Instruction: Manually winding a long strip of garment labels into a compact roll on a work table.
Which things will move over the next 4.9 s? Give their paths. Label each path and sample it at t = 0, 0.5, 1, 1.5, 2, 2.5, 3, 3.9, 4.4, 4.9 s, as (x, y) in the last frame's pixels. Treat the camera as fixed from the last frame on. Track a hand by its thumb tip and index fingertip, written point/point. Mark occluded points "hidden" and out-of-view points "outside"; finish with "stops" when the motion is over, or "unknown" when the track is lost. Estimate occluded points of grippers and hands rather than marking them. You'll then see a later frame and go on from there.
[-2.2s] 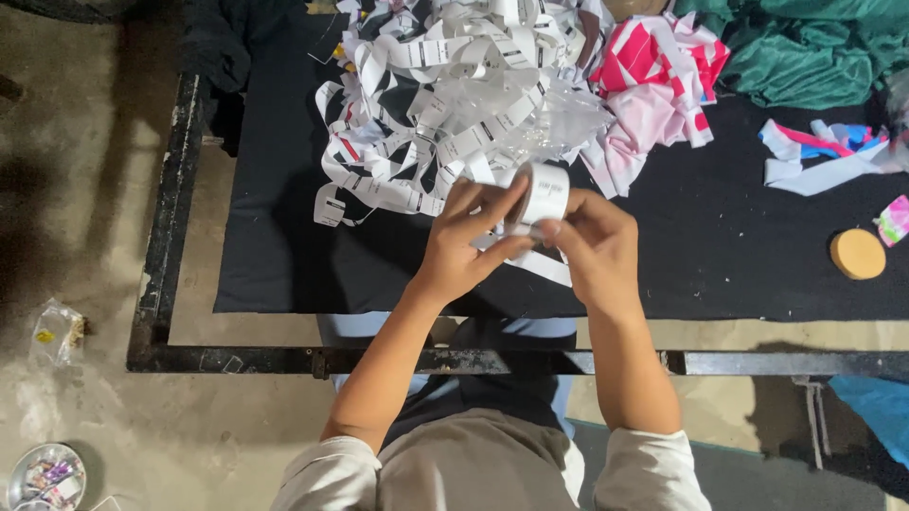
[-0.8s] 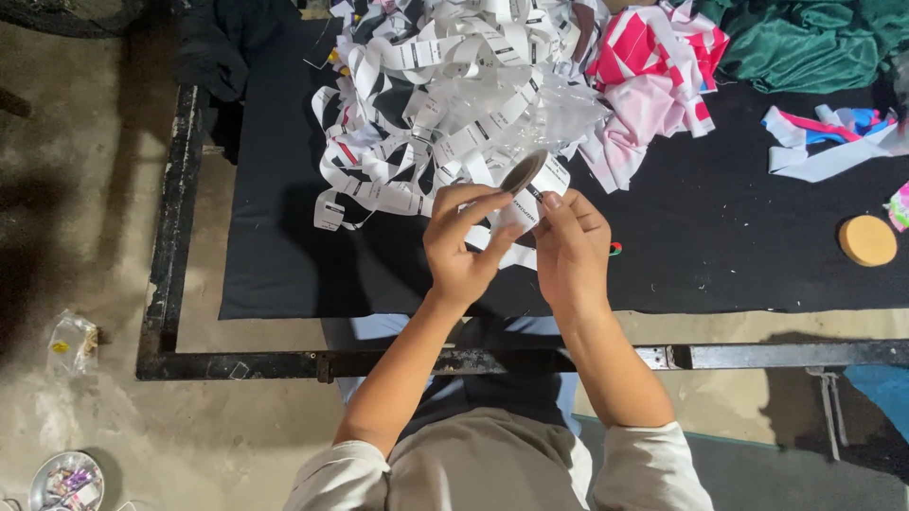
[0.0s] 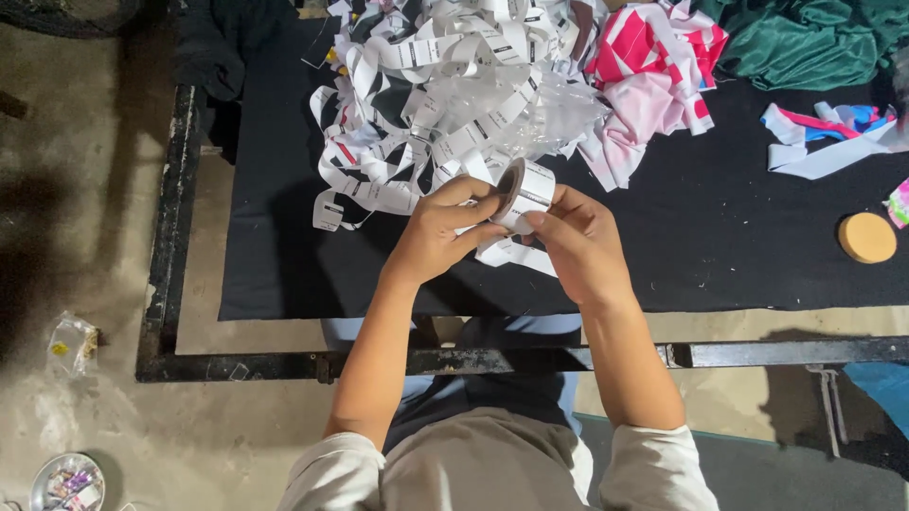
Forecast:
roll of white garment labels: (524, 194) (517, 192) (502, 191) (522, 196) (523, 194) (533, 175) (547, 180) (541, 204) stops
left hand: (505, 227)/(510, 207) (510, 228)/(506, 207) (504, 215)/(500, 205) (517, 230)/(516, 211) (503, 228)/(520, 206) (521, 231)/(489, 178) (511, 231)/(511, 200) (515, 239)/(524, 221) (512, 235)/(523, 207) (510, 237)/(526, 206)
right hand: (525, 213)/(523, 207) (510, 223)/(517, 208) (495, 237)/(505, 211) (525, 209)/(522, 203) (511, 214)/(519, 214) (514, 203)/(526, 207) (538, 199)/(545, 206) (555, 201)/(524, 202) (567, 190)/(524, 194) (561, 186)/(523, 196)

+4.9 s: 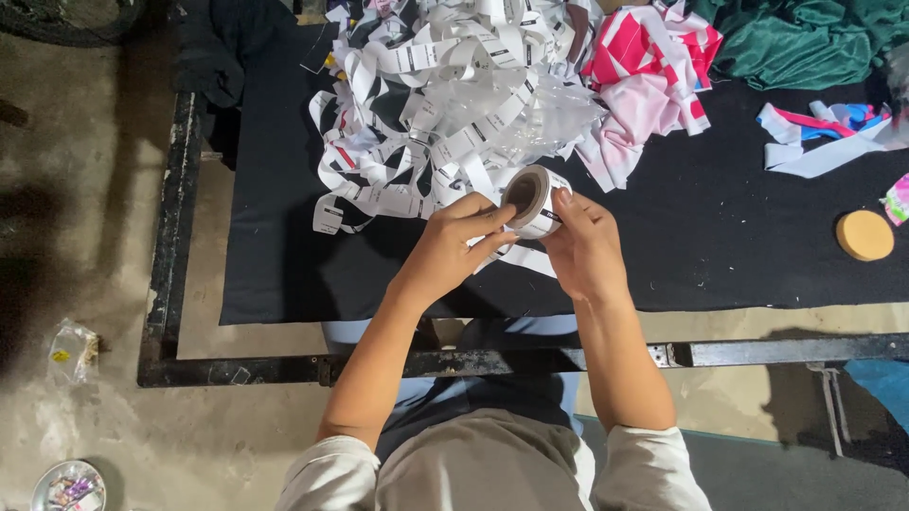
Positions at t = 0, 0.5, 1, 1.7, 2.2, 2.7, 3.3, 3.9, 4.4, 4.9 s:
roll of white garment labels: (535, 202) (532, 210) (528, 206) (519, 203) (502, 206) (506, 204) (502, 216) (502, 219) (500, 236) (472, 230)
left hand: (509, 237)/(524, 206) (513, 241)/(531, 219) (511, 240)/(517, 210) (517, 234)/(507, 224) (511, 233)/(489, 230) (514, 235)/(495, 218) (509, 244)/(491, 233) (526, 252)/(496, 235) (505, 282)/(500, 245) (480, 198)/(476, 207)
right hand: (558, 186)/(521, 196) (555, 192)/(521, 202) (524, 231)/(530, 229) (534, 206)/(524, 219) (516, 215)/(511, 218) (521, 209)/(512, 219) (531, 201)/(509, 224) (537, 202)/(517, 232) (529, 219)/(513, 235) (488, 218)/(480, 225)

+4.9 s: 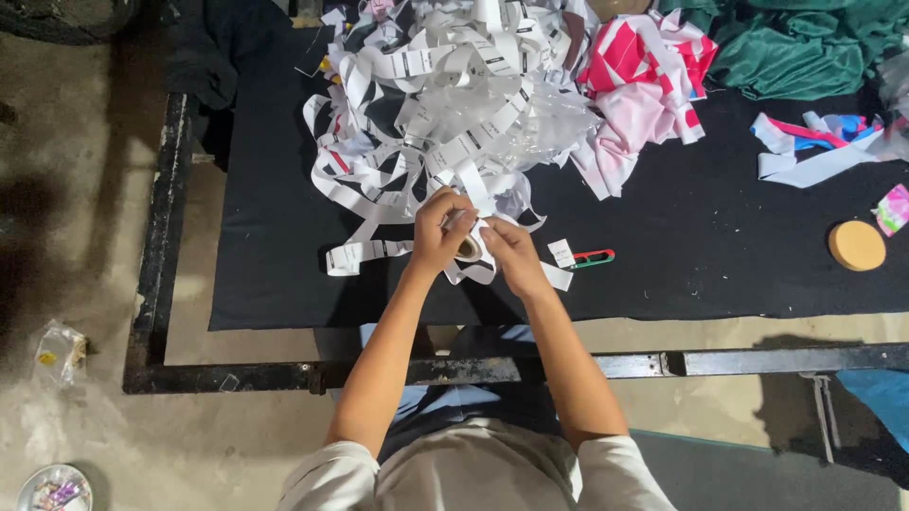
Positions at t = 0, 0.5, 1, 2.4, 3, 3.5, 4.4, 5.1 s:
roll of white garment labels: (467, 238) (456, 233) (447, 233) (433, 238) (436, 241) (445, 233) (449, 249) (442, 248)
left hand: (475, 206)/(472, 215) (442, 202)/(446, 211) (409, 206)/(437, 213) (381, 218)/(426, 222) (387, 218)/(426, 227) (398, 209)/(432, 220) (417, 220)/(440, 233) (394, 218)/(427, 236)
right hand: (484, 226)/(475, 233) (477, 229)/(480, 227) (463, 235)/(466, 220) (465, 249)/(460, 252) (464, 250)/(471, 258) (462, 233)/(465, 243) (449, 251)/(465, 264) (452, 249)/(463, 263)

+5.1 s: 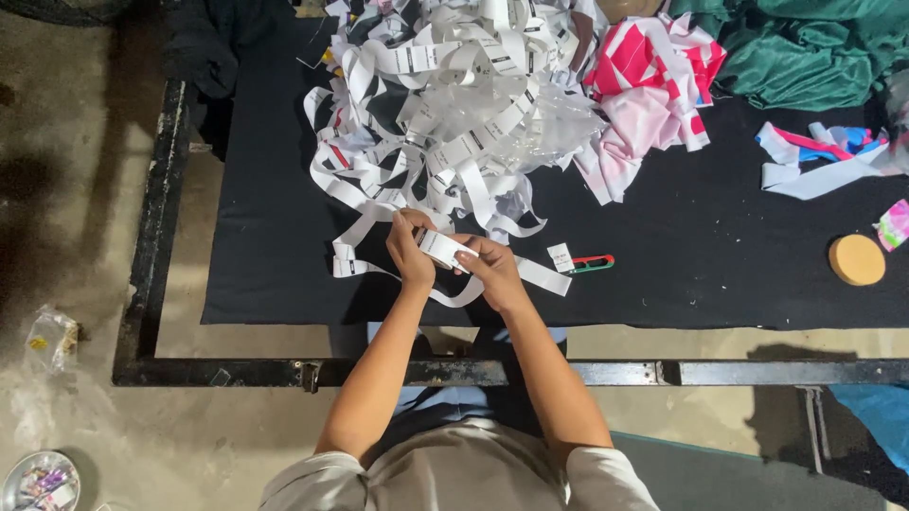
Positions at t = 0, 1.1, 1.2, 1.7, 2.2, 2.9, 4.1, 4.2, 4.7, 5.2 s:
roll of white garment labels: (442, 248) (467, 250) (466, 253) (459, 246) (449, 245) (451, 242) (422, 240) (421, 240) (451, 237) (447, 248)
left hand: (394, 216)/(427, 236) (468, 233)/(458, 237) (462, 233)/(452, 239) (427, 216)/(448, 228) (402, 218)/(440, 232) (415, 210)/(439, 224) (365, 219)/(413, 227) (361, 217)/(410, 227) (416, 204)/(433, 221) (416, 213)/(433, 235)
right hand: (452, 250)/(462, 265) (464, 250)/(478, 263) (466, 252)/(481, 265) (465, 249)/(480, 264) (457, 248)/(473, 263) (455, 255)/(469, 268) (458, 249)/(460, 267) (453, 250)/(457, 268) (462, 240)/(466, 257) (455, 248)/(463, 266)

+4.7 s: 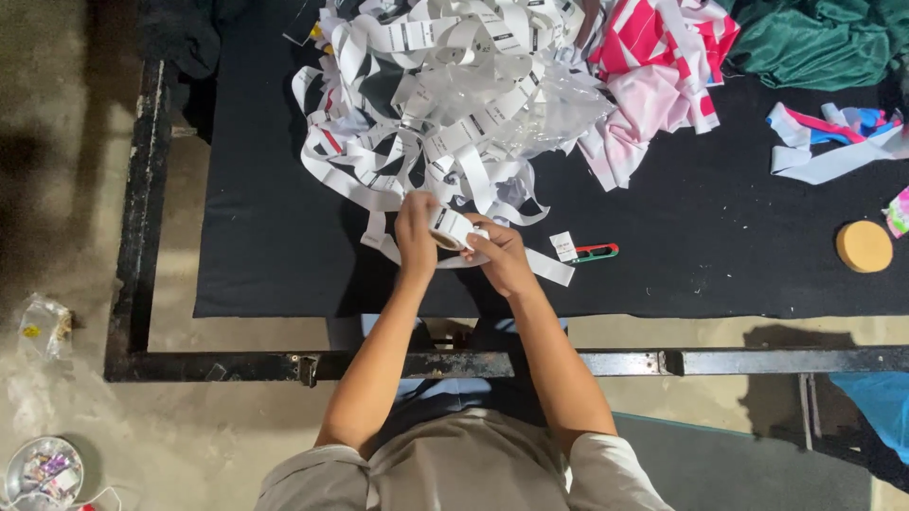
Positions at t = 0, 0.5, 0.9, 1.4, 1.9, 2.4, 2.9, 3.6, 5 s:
roll of white garment labels: (452, 229) (448, 241) (443, 238) (444, 237) (452, 246) (455, 248) (455, 249) (466, 252) (458, 245)
left hand: (415, 194)/(432, 211) (415, 204)/(433, 226) (393, 204)/(429, 223) (395, 204)/(435, 224) (409, 205)/(441, 229) (426, 208)/(443, 229) (447, 223)/(448, 229) (459, 224)/(461, 237) (432, 209)/(449, 223)
right hand: (463, 233)/(467, 250) (456, 240)/(465, 259) (450, 241)/(459, 262) (456, 243)/(469, 262) (455, 248)/(469, 264) (453, 247)/(468, 258) (453, 252)/(469, 260) (461, 251)/(480, 263) (460, 249)/(477, 262)

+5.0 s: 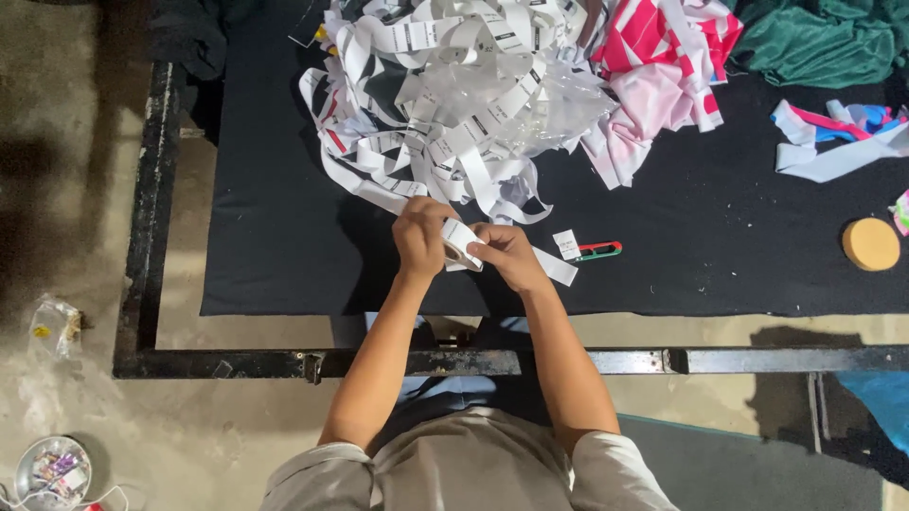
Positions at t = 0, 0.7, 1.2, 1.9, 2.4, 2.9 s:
roll of white garment labels: (460, 243) (427, 232) (337, 218) (378, 210) (391, 209) (405, 214)
tangled heap of white label strip with clear plastic: (460, 94) (460, 94) (486, 85) (497, 91) (510, 81) (489, 69)
left hand: (434, 207)/(451, 221) (369, 204)/(419, 217) (282, 217)/(320, 212) (328, 186)/(355, 188) (337, 186)/(378, 198) (348, 189)/(386, 205)
right hand: (462, 247)/(479, 260) (472, 282)/(476, 245) (649, 169)/(644, 166) (574, 156)/(627, 82) (619, 94)/(656, 15) outside

